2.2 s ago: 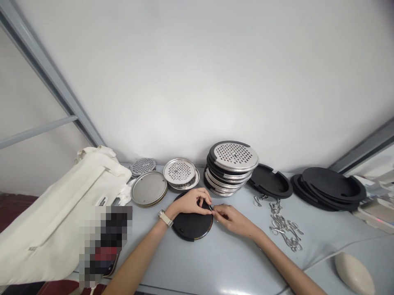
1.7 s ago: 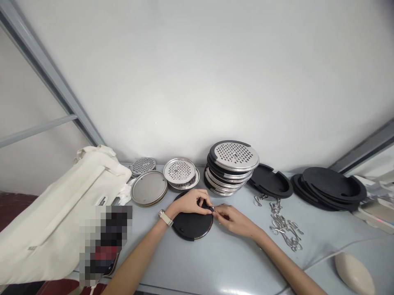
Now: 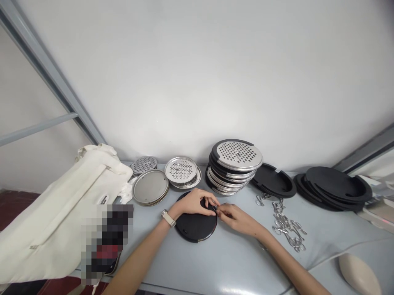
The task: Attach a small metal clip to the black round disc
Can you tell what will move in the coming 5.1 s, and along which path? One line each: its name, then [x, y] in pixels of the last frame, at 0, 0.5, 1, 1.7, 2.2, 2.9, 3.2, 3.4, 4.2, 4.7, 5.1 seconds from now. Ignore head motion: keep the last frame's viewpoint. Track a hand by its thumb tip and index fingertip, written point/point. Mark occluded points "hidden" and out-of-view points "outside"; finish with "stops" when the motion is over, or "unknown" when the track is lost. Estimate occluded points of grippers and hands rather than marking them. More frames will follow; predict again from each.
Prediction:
right hand: [217, 212]/[226, 220] [219, 214]/[227, 220] [219, 214]/[227, 219] [218, 212]/[227, 219] [216, 211]/[226, 221] [220, 217]/[225, 223] [218, 215]/[223, 224] [218, 214]/[223, 225] [218, 217]/[221, 227] [217, 217]/[220, 227] [217, 218]/[223, 226]

